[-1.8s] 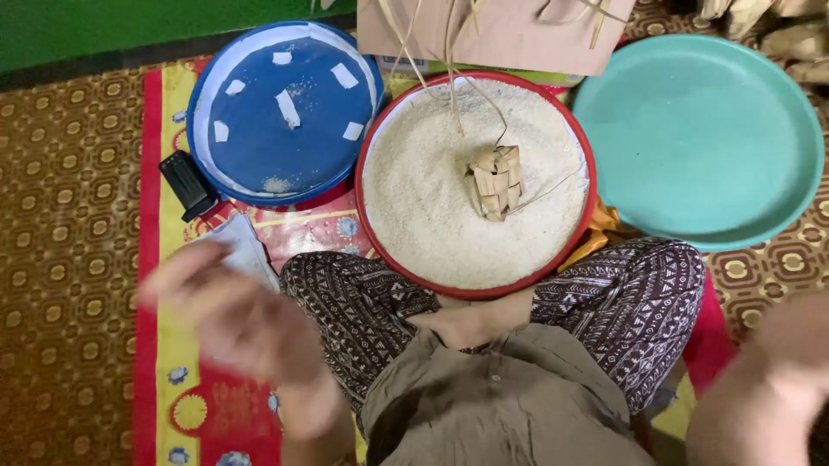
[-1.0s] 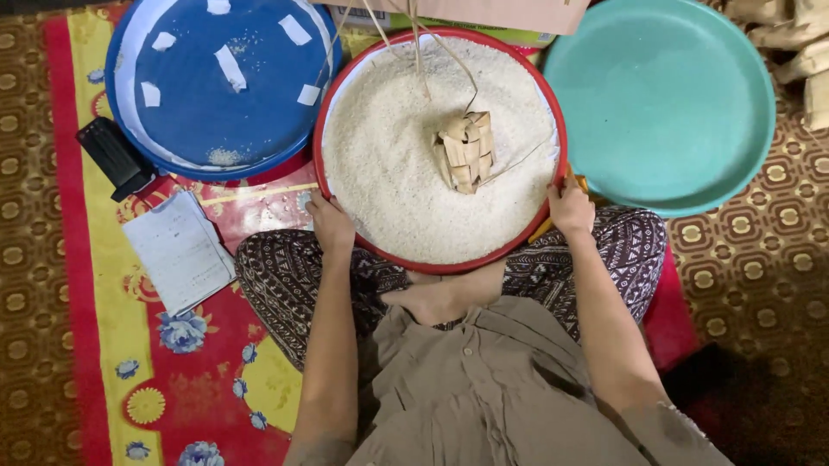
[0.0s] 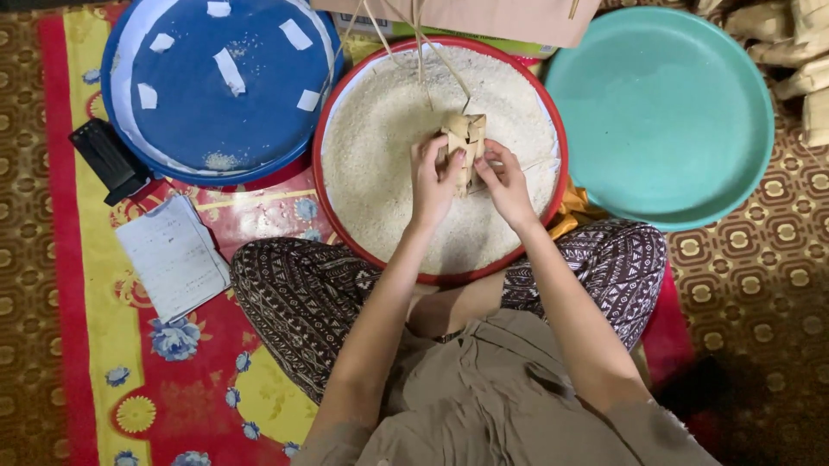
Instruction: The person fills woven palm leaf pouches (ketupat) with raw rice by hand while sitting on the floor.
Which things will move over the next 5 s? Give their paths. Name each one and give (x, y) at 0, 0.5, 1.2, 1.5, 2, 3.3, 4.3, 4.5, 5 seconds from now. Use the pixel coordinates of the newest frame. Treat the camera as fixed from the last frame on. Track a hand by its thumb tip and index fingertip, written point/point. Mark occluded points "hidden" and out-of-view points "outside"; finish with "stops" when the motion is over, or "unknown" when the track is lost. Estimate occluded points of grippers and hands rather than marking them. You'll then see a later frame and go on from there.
woven palm leaf pouch: (462, 150) (439, 125) (451, 135) (455, 130) (411, 151) (432, 164) (422, 160) stops
left hand: (466, 151)/(454, 140) (444, 111)/(432, 116) (433, 134)/(429, 138) (445, 122)/(436, 129) (424, 138)/(413, 140) (467, 167)/(450, 158) (453, 162)/(447, 141) stops
right hand: (473, 159)/(482, 142) (467, 165)/(476, 146) (508, 163)/(503, 157) (489, 161)/(490, 135) (453, 186)/(455, 170) (461, 211)/(454, 208) (475, 205)/(464, 199) (473, 183)/(473, 181) (483, 126)/(480, 125)

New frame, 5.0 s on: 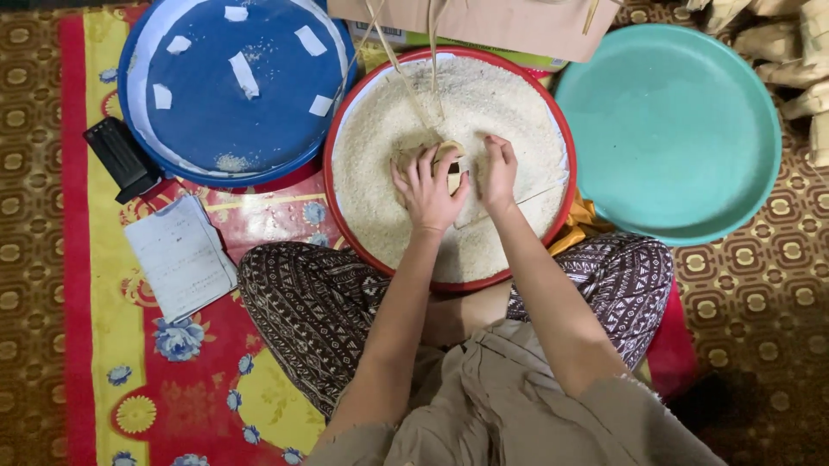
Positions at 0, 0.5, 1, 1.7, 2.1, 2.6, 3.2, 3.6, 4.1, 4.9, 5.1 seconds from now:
left hand: (464, 171)/(455, 153) (466, 176)/(460, 154) (476, 178)/(471, 154) (473, 180)/(470, 154) (473, 179)/(469, 153) (473, 180)/(468, 156) (473, 183)/(474, 156) (474, 183)/(466, 162) (472, 181)/(472, 157) stops
right hand: (493, 137)/(489, 136) (521, 119)/(506, 124) (514, 111)/(494, 130) (500, 146)/(489, 141) (519, 123)/(500, 124) (499, 125)/(483, 134) (528, 139)/(513, 141) (486, 125)/(469, 140) (515, 143)/(497, 140) (510, 115)/(494, 121) (501, 140)/(493, 138)

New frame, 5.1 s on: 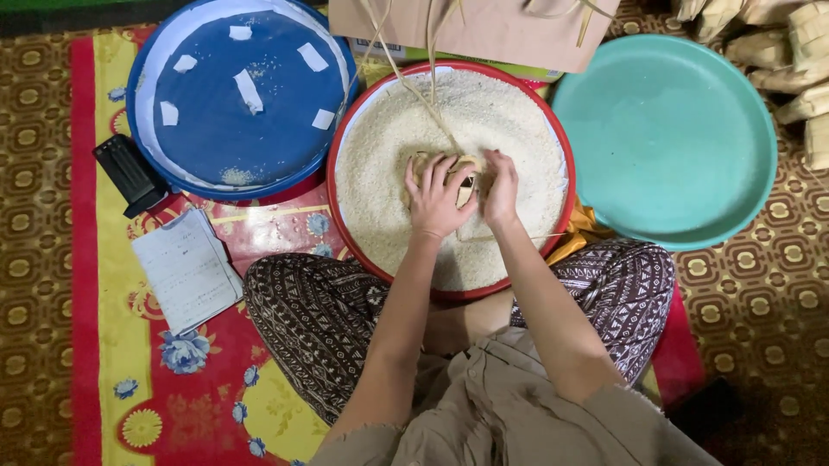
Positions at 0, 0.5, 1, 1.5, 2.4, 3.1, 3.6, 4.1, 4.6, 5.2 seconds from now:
right hand: (499, 148)/(491, 147) (521, 134)/(500, 133) (514, 142)/(499, 139) (527, 146)/(509, 142) (516, 149)/(499, 142) (493, 132)/(472, 142) (513, 155)/(499, 149) (512, 134)/(493, 136) (498, 174)/(498, 153) (505, 170)/(504, 148)

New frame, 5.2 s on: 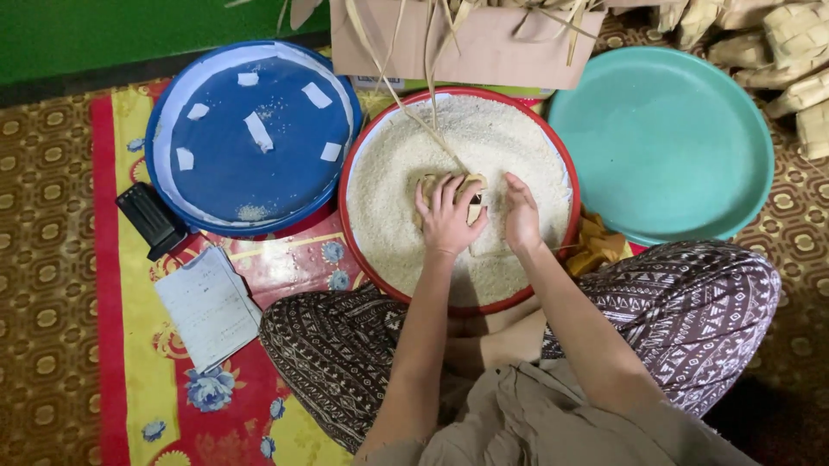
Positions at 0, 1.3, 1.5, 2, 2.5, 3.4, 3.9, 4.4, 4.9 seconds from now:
right hand: (512, 190)/(509, 170) (514, 187)/(510, 173) (514, 188)/(510, 174) (512, 190)/(507, 178) (524, 180)/(512, 174) (526, 174)/(517, 173) (502, 154)/(488, 162) (514, 173)/(501, 179) (523, 150)/(498, 159)

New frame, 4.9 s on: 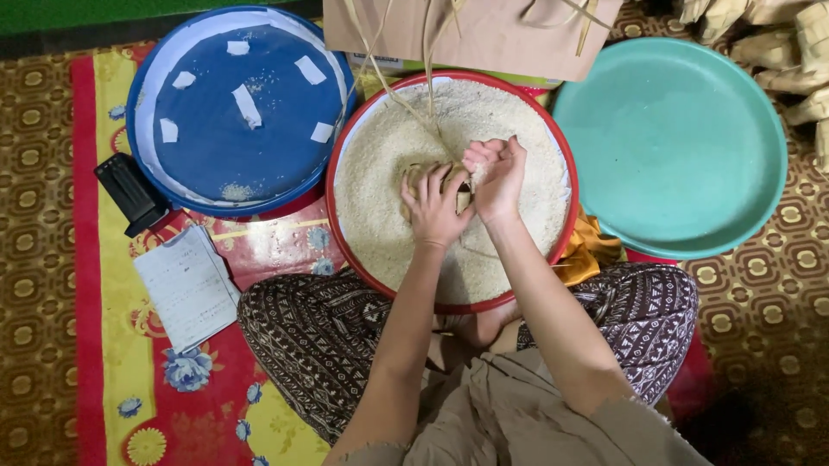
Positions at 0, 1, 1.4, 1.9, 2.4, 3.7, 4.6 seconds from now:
right hand: (518, 136)/(492, 145) (514, 143)/(492, 153) (507, 148)/(491, 153) (517, 159)/(507, 157) (494, 148)/(483, 149) (507, 161)/(498, 156) (502, 155)/(493, 159)

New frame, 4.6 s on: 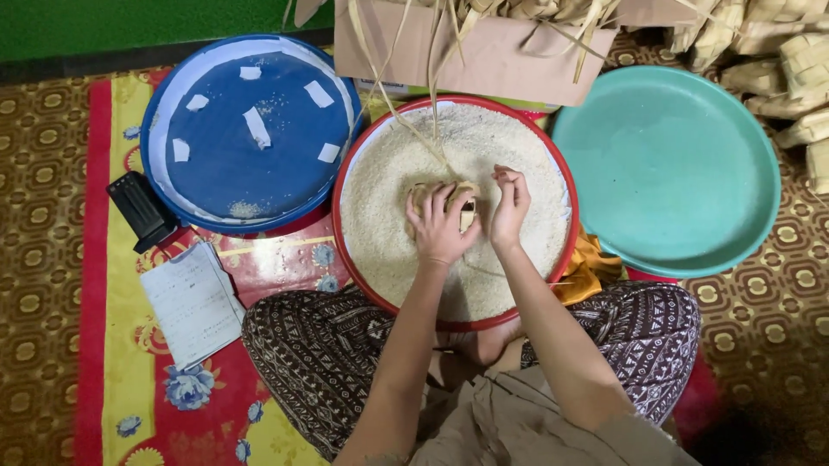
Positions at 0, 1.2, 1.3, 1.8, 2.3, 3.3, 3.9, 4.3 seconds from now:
right hand: (502, 175)/(493, 179) (498, 177)/(486, 179) (503, 180)/(490, 179) (506, 164)/(473, 174) (519, 176)/(503, 177) (491, 173)/(471, 172) (520, 183)/(516, 180) (507, 160)/(497, 162)

